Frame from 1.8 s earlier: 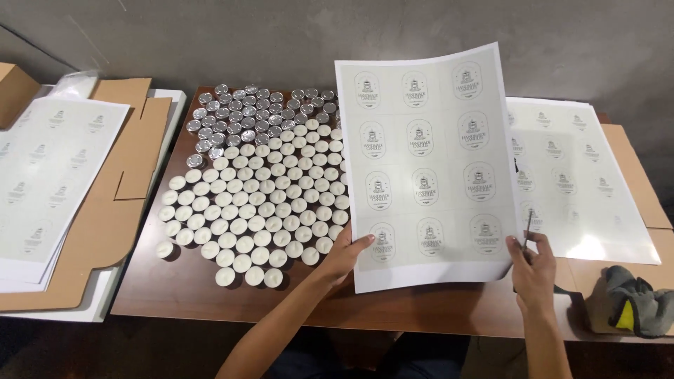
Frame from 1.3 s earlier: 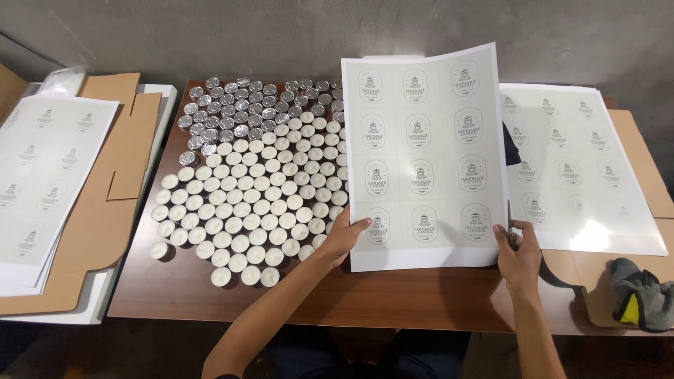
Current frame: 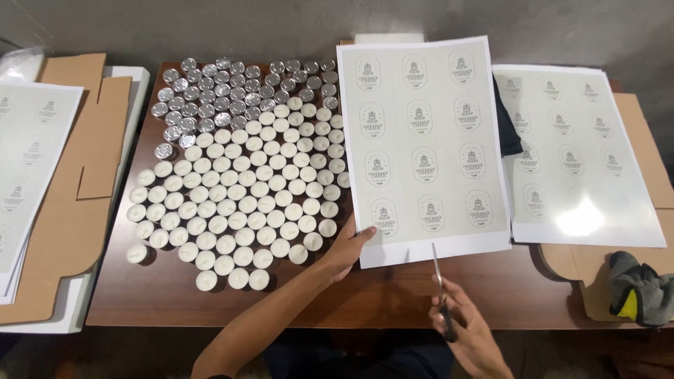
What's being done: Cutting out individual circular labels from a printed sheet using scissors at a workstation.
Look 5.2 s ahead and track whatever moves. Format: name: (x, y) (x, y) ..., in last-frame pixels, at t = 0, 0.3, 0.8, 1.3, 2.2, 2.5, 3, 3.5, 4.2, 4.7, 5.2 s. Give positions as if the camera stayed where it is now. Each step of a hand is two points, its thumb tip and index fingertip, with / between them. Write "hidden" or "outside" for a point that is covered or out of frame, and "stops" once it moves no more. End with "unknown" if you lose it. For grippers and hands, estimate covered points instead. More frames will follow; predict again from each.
black-handled scissors: (442, 295) (421, 302) (420, 314) (420, 290) (416, 284) (416, 281) (416, 281) (417, 279) (417, 277) stops
left hand: (374, 225)/(370, 204) (376, 228)/(373, 215) (375, 227)/(377, 214) (376, 228)/(377, 216) (377, 228)/(378, 216) (376, 229)/(378, 216) (377, 229)/(378, 215) (377, 230)/(378, 216) (378, 231)/(379, 216) (380, 234)/(381, 220) (382, 236)/(382, 223)
right hand: (437, 312)/(434, 279) (417, 323)/(416, 294) (423, 339)/(423, 334) (419, 304)/(425, 310) (414, 298)/(419, 304) (414, 298)/(418, 301) (411, 298)/(425, 302) (412, 295)/(424, 298) (409, 295)/(431, 295) (408, 291)/(430, 289) (408, 286)/(430, 285)

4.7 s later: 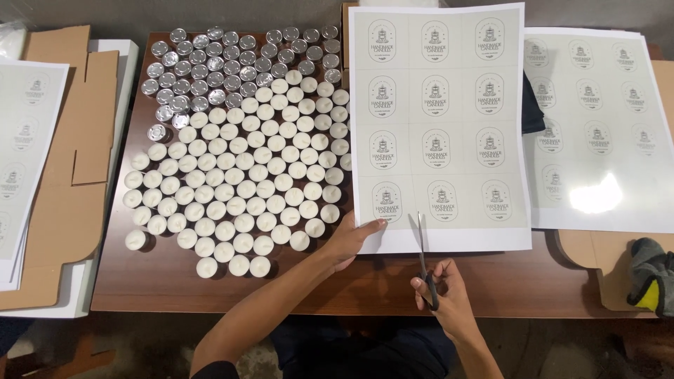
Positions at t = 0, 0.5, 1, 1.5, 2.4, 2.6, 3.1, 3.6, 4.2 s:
printed label sheet: (436, 123) (439, 126) (441, 126) (441, 129) (443, 131) (442, 131) (443, 131) (455, 147) (446, 142)
black-handled scissors: (423, 262) (425, 261) (424, 258) (426, 255) (428, 252) (428, 252) (430, 251) (433, 272) (438, 313)
left hand: (386, 221)/(386, 205) (387, 223)/(388, 208) (388, 224)/(389, 209) (389, 226)/(391, 211) (391, 229)/(393, 214) (390, 229)/(393, 214) (391, 230)/(395, 216) (396, 236)/(399, 221) (392, 230)/(396, 216)
right hand: (414, 279)/(437, 278) (414, 274)/(438, 273) (411, 271)/(436, 272) (413, 267)/(435, 267) (407, 261)/(428, 282) (410, 260)/(422, 275) (409, 261)/(432, 289) (429, 283)/(431, 291) (438, 338)/(454, 329)

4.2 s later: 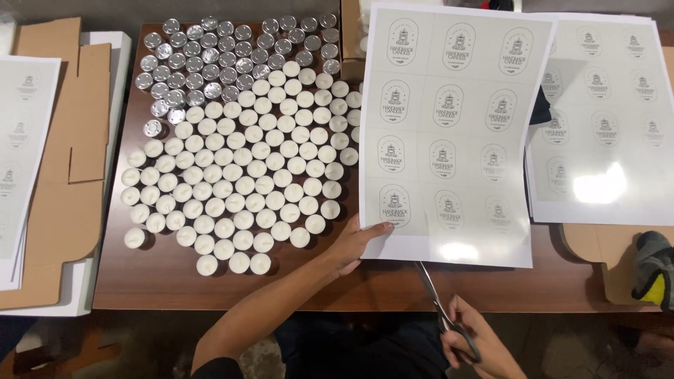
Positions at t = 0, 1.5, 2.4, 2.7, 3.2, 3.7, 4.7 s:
black-handled scissors: (439, 307) (438, 261) (435, 244) (434, 242) (434, 241) (433, 239) (432, 232)
left hand: (392, 226)/(396, 210) (395, 231)/(399, 215) (398, 236)/(403, 222) stops
right hand: (439, 332)/(455, 323) (434, 273)/(451, 283) (429, 255)/(441, 264) (426, 254)/(441, 264) (424, 252)/(446, 262) (423, 249)/(444, 260) (418, 236)/(439, 251)

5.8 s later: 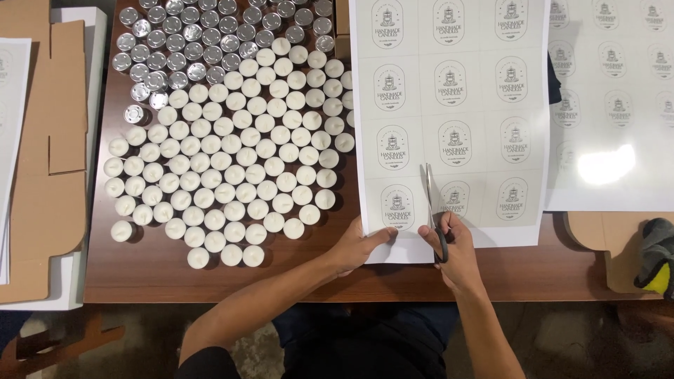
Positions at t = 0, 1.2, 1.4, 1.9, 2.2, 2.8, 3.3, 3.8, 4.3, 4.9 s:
printed label sheet: (452, 118) (449, 103) (451, 101) (448, 99) (448, 99) (449, 101) (451, 103) (449, 103) (450, 105) (452, 108)
black-handled scissors: (433, 214) (427, 189) (428, 183) (425, 179) (425, 175) (426, 171) (428, 169) (426, 167) (427, 164) (429, 161)
left hand: (398, 229)/(402, 216) (391, 212)/(394, 198) (393, 210)/(394, 197) (390, 207)/(392, 194) (390, 207)/(392, 193) (392, 212)/(393, 198) (392, 213)/(394, 201) (392, 215)/(393, 205) stops
right hand: (417, 223)/(442, 234) (411, 195)/(436, 209) (411, 189)/(435, 204) (411, 186)/(435, 199) (409, 184)/(433, 196) (412, 181)/(434, 192) (412, 177)/(435, 188) (411, 175)/(435, 185) (409, 175)/(435, 185) (412, 171)/(435, 179)

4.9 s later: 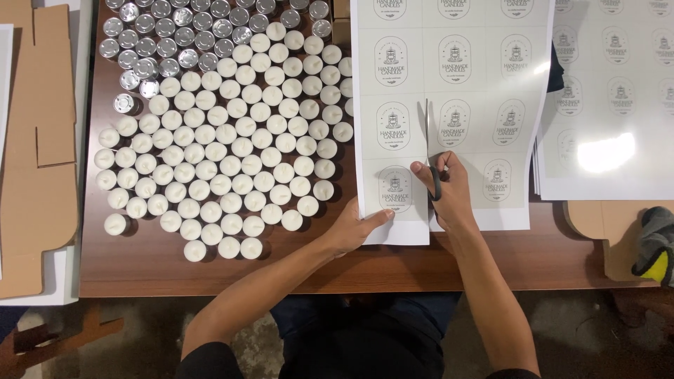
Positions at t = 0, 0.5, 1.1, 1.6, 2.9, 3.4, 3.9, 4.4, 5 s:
printed label sheet: (454, 96) (452, 96) (454, 96) (454, 101) (476, 122) stops
black-handled scissors: (430, 151) (429, 150) (430, 145) (433, 161) (463, 178) stops
right hand: (412, 161)/(435, 169) (411, 160)/(436, 169) (413, 156)/(437, 164) (428, 170)/(431, 176) (476, 201)/(486, 187) (470, 202)/(484, 187) (469, 201)/(482, 186) (476, 205)/(478, 185) (475, 201)/(476, 184)

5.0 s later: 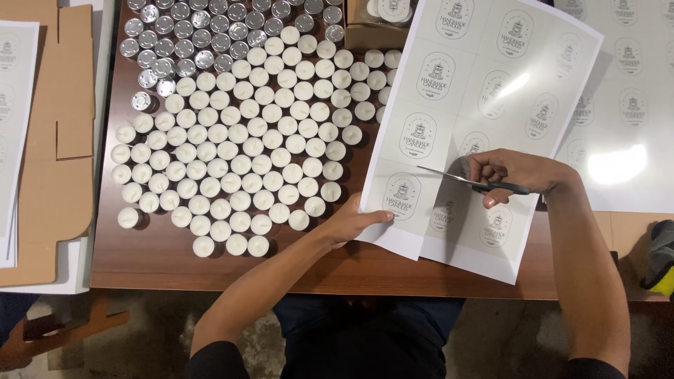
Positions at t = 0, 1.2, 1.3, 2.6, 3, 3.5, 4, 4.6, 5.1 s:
black-handled scissors: (470, 182) (465, 181) (463, 180) (446, 181) (445, 181) (437, 178) (434, 178) stops
left hand: (394, 216)/(399, 201) (395, 218)/(402, 203) (394, 217)/(400, 202) (400, 221)/(396, 212) stops
right hand: (482, 207)/(484, 190) (472, 205)/(488, 188) (472, 204)/(485, 189) (455, 208)/(462, 190) (450, 206)/(469, 179) (445, 205)/(464, 175) (441, 202)/(454, 170) stops

